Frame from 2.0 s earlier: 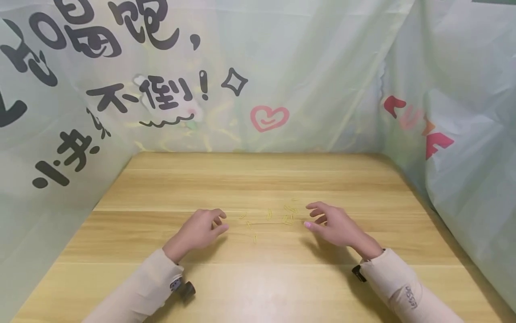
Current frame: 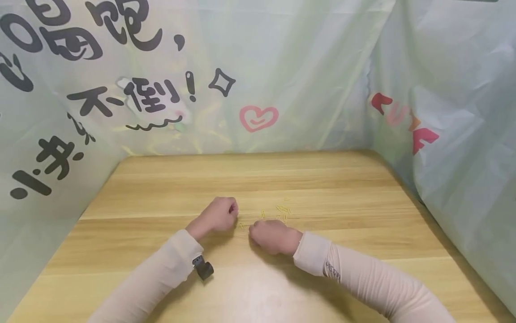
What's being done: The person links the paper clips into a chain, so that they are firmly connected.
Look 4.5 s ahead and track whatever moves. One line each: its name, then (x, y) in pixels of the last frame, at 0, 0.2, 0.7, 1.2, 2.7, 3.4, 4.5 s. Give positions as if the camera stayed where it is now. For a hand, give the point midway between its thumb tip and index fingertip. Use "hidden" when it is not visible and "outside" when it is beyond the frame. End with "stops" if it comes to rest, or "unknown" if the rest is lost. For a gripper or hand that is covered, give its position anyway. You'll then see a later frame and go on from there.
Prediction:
yellow paper clip: hidden (238, 203) (244, 200) (251, 195) stops
yellow paper clip: hidden hidden (262, 214) (263, 193) (256, 197) (257, 191) (256, 189)
left hand: (240, 215) (244, 209) (247, 207) (253, 198) (250, 189) (258, 188) (256, 188)
right hand: (263, 243) (263, 244) (264, 217) (271, 195) (261, 201) (264, 193) (264, 193)

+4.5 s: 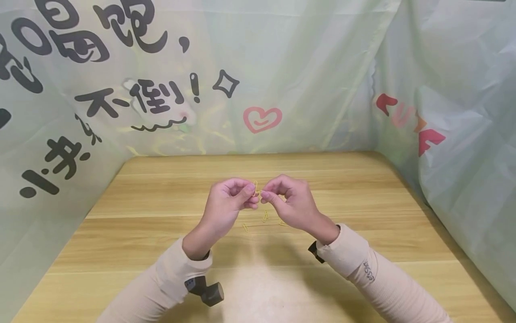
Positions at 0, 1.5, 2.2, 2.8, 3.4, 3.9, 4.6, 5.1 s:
yellow paper clip: (259, 189) (257, 191) (259, 196) (257, 196) (259, 197) (259, 196) (265, 201) (266, 203)
yellow paper clip: hidden hidden hidden (280, 184) (275, 190) (272, 192) (272, 197) (270, 201)
left hand: (259, 188) (264, 201) (265, 205) (261, 206) (264, 208) (263, 207) (267, 208) (268, 208)
right hand: (267, 193) (281, 193) (304, 207) (282, 186) (283, 194) (279, 193) stops

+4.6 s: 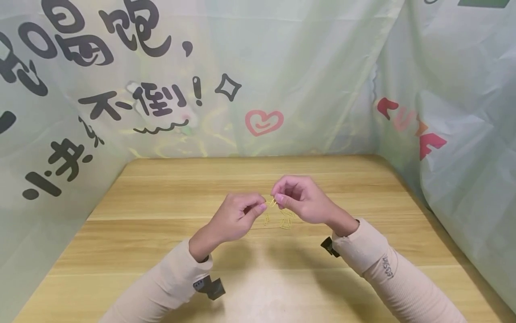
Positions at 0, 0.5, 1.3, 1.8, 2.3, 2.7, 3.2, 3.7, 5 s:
yellow paper clip: (267, 204) (267, 206) (267, 207) (268, 206) (268, 207) (267, 208) (267, 211) (261, 201) (256, 210)
yellow paper clip: (273, 200) (272, 203) (272, 202) (272, 203) (271, 203) (270, 204) (270, 209) (268, 200) (262, 200)
right hand: (279, 199) (278, 198) (279, 200) (279, 200) (279, 199) (278, 203) (276, 209) (274, 204) (295, 216)

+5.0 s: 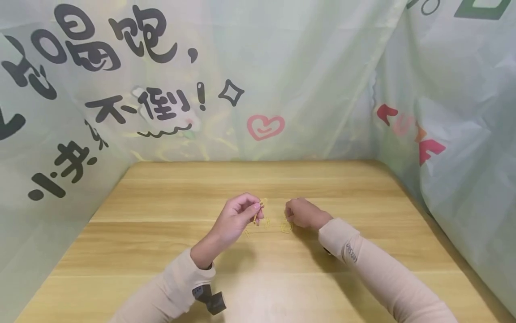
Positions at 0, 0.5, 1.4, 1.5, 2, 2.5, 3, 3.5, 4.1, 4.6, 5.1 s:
yellow paper clip: (256, 222) (247, 231) (250, 226) (249, 228) (253, 228) (251, 226) (251, 227) hidden hidden hidden hidden
yellow paper clip: hidden (279, 197) (278, 196) (275, 197) (277, 196) (278, 195) (276, 200) (275, 200) (271, 205) stops
right hand: (296, 219) (283, 200) (283, 198) (282, 198) (285, 199) (286, 199) (283, 197) (280, 195) (276, 200) stops

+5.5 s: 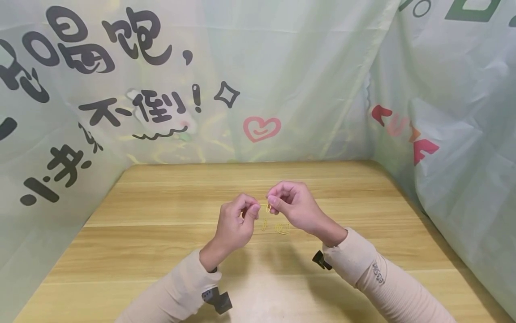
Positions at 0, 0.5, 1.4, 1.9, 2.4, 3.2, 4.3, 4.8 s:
yellow paper clip: (262, 205) (261, 205) (264, 214) (264, 221) (263, 220) (254, 221) (251, 224) hidden
left hand: (264, 207) (264, 207) (272, 215) (273, 218) (271, 215) (266, 212) stops
right hand: (271, 200) (272, 207) (278, 200) (300, 223) (295, 220) (278, 202) stops

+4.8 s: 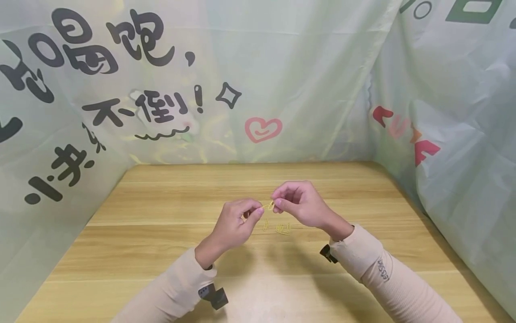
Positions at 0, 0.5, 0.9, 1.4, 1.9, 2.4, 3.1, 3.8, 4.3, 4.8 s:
yellow paper clip: (272, 205) (270, 206) (271, 209) (265, 211) (269, 209) (272, 204) (260, 206) stops
yellow paper clip: (289, 227) (289, 227) (289, 227) hidden hidden hidden hidden (283, 206) (272, 202) (274, 205)
right hand: (278, 203) (277, 203) (275, 206) (272, 210) (274, 209) (275, 205) (290, 226) (286, 214) (278, 205) (280, 202)

